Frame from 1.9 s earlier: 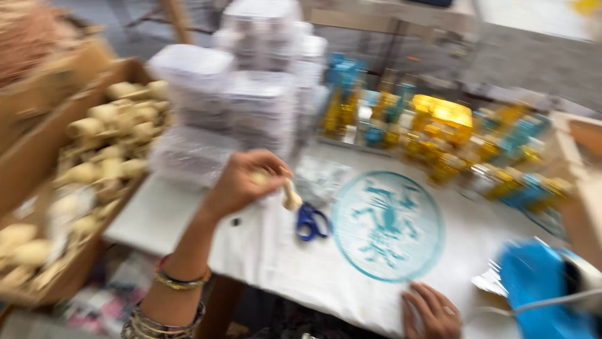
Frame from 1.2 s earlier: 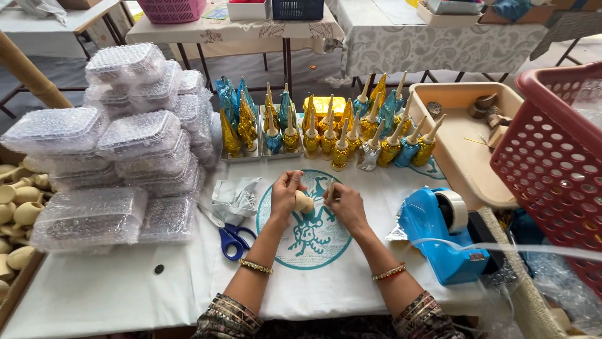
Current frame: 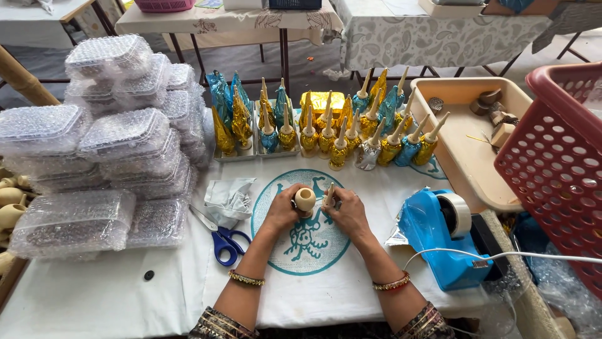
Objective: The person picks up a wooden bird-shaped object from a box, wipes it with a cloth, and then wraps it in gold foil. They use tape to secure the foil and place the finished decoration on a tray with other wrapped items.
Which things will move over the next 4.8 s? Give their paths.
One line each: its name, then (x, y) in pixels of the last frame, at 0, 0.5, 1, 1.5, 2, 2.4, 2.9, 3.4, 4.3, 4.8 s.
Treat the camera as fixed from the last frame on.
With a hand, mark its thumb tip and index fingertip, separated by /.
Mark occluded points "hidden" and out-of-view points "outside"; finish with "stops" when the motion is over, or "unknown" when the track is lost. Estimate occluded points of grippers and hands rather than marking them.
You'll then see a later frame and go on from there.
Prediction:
small wooden goblet: (305, 201) (306, 201) (306, 202) (305, 204) (305, 204) (305, 204) (305, 204) (305, 204) (297, 193) (292, 186)
pale grey wiping cloth: (229, 200) (229, 200) (229, 200) (229, 200) (229, 200) (229, 200) (211, 194) (262, 176) (314, 197) (311, 191)
left hand: (311, 213)/(309, 190) (316, 219)/(313, 192) (308, 216)/(314, 189) (295, 213)/(308, 174) (296, 210)/(308, 180) (297, 213)/(307, 178) (258, 205)/(255, 178) (262, 187)/(260, 175) (312, 203)/(305, 184) (283, 189)/(277, 185)
right hand: (321, 207)/(325, 194) (321, 212)/(325, 194) (323, 214)/(327, 193) (385, 220)/(396, 195) (577, 279)/(592, 275) (598, 293)/outside (364, 244)/(367, 229) (276, 218)/(272, 179) (297, 194)/(310, 186) (305, 214)/(302, 176)

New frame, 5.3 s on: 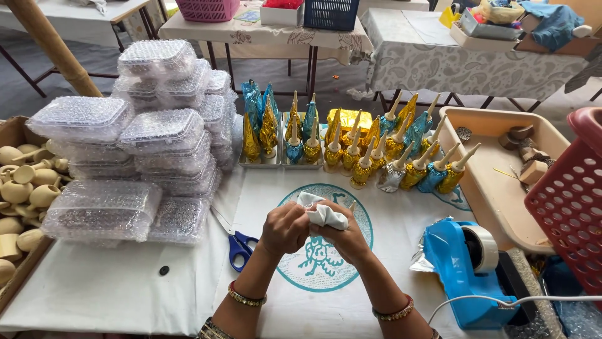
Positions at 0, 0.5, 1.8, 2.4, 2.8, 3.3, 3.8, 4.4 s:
small wooden goblet: hidden hidden hidden hidden hidden (314, 207) (304, 199) (308, 202)
pale grey wiping cloth: (323, 212) (328, 203) (307, 222) (311, 219) (311, 221) (333, 209) (319, 211) (330, 199)
left hand: (313, 219)/(308, 213) (311, 197)/(311, 198) (308, 203)/(313, 209) (306, 200)/(313, 204) (308, 208)/(311, 209) (311, 203)/(322, 209) (313, 207)/(301, 189) (323, 206)/(319, 190)
right hand: (312, 228)/(310, 209) (316, 214)/(316, 205) (302, 229)/(305, 216) (307, 227)/(309, 214) (305, 228)/(309, 214) (324, 215)/(324, 204) (309, 222)/(320, 192) (329, 212)/(323, 196)

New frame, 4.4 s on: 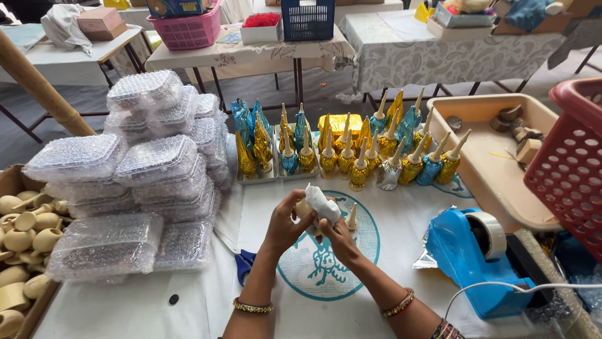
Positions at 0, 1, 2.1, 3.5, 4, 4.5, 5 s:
small wooden goblet: (304, 211) (296, 220) (308, 221) (309, 219) (315, 221) (313, 220) (308, 222)
pale grey wiping cloth: (323, 205) (308, 230) (314, 237) (317, 240) (321, 238) (323, 233) (314, 242)
left hand: (317, 213)/(311, 198) (296, 209)/(295, 209) (312, 209)/(313, 210) (318, 221)/(317, 215) (321, 226)/(319, 214) (321, 225)/(320, 211) (318, 217)/(317, 218)
right hand: (324, 219)/(317, 203) (305, 237)/(301, 201) (317, 242)/(318, 197) (317, 238)/(321, 195) (319, 238)/(325, 194) (321, 236)/(325, 194) (317, 242)/(318, 198)

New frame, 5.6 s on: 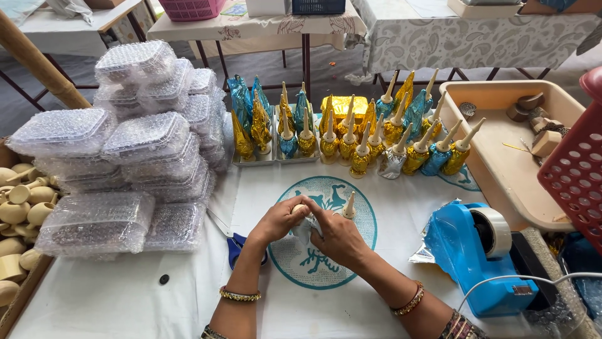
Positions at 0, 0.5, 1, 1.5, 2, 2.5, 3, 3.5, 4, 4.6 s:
small wooden goblet: (300, 213) (302, 221) (297, 212) (287, 195) (295, 202) (286, 197) stops
pointed wooden lid: (349, 207) (349, 207) (349, 207) (349, 207) (349, 207) (316, 204) (318, 207) (320, 211) stops
pale grey wiping cloth: (304, 232) (305, 232) (296, 232) (332, 193) (365, 187) (332, 210) (327, 212) (334, 210) (337, 217) (334, 220)
left hand: (311, 205)/(311, 209) (311, 203)/(312, 208) (297, 193)/(301, 203) (292, 185)/(289, 179) (313, 200)/(306, 189) (322, 205)/(326, 195) (324, 204)/(319, 205) (325, 207)/(314, 210) (324, 208)/(311, 216) (321, 203)/(315, 213)
right hand: (313, 232)/(310, 194) (313, 235)/(305, 197) (301, 236)/(296, 206) (338, 204)/(338, 188) (373, 186)/(374, 165) (330, 213)/(326, 196) (322, 217)/(322, 197) (328, 216)/(325, 194) (331, 218)/(330, 197) (334, 219)/(333, 200)

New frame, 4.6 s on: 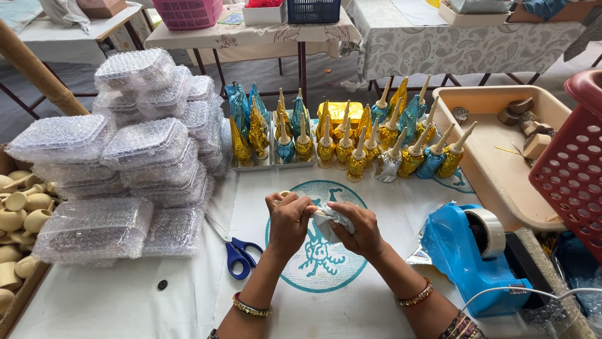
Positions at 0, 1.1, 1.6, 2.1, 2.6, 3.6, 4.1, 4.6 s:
pointed wooden lid: (320, 213) (334, 212) (343, 189) (323, 211) (314, 208) (314, 204) (321, 203) (316, 208)
pale grey wiping cloth: (332, 222) (361, 200) (336, 199) (334, 215) (329, 215) (321, 223) (334, 211) (330, 214)
left hand: (319, 205)/(313, 215) (327, 209)/(321, 223) (327, 212)/(327, 221) (327, 216)/(323, 201) (323, 215)/(318, 202) (316, 203)/(317, 216) (325, 212)/(324, 198) (322, 211)/(321, 202)
right hand: (332, 221)/(331, 202) (376, 190)/(369, 184) (339, 206)/(332, 206) (328, 217)/(327, 205) (328, 216)/(326, 201) (324, 223)/(319, 209) (333, 214)/(333, 204) (328, 216)/(328, 207)

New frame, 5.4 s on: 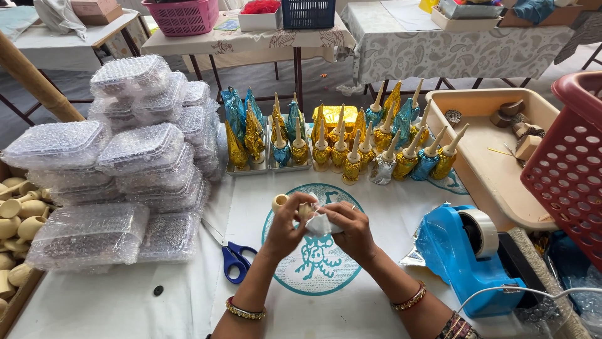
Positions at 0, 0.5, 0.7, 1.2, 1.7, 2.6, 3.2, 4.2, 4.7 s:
small wooden goblet: (280, 203) (280, 203) (281, 204) (282, 205) (300, 214) (302, 214) stops
pointed wooden lid: (306, 211) (278, 190) (305, 200) (320, 214) (323, 209) stops
pale grey wiping cloth: (320, 221) (336, 203) (353, 196) (353, 196) (353, 196) (353, 196) (339, 191) (387, 179) (406, 202)
left hand: (315, 210)/(313, 208) (261, 187)/(275, 192) (288, 195)/(299, 199) (286, 195)/(277, 181) (311, 229)/(302, 206) (314, 233)/(307, 204) (308, 232)/(306, 203) (284, 208)/(290, 185) (280, 205)/(284, 188)
right hand: (319, 224)/(317, 210) (347, 208)/(344, 187) (319, 220)/(324, 188) (323, 217)/(323, 212) (322, 216)/(325, 207) (321, 224)/(326, 209) (336, 204)/(338, 197) (375, 195)/(373, 192) (361, 195)/(357, 193)

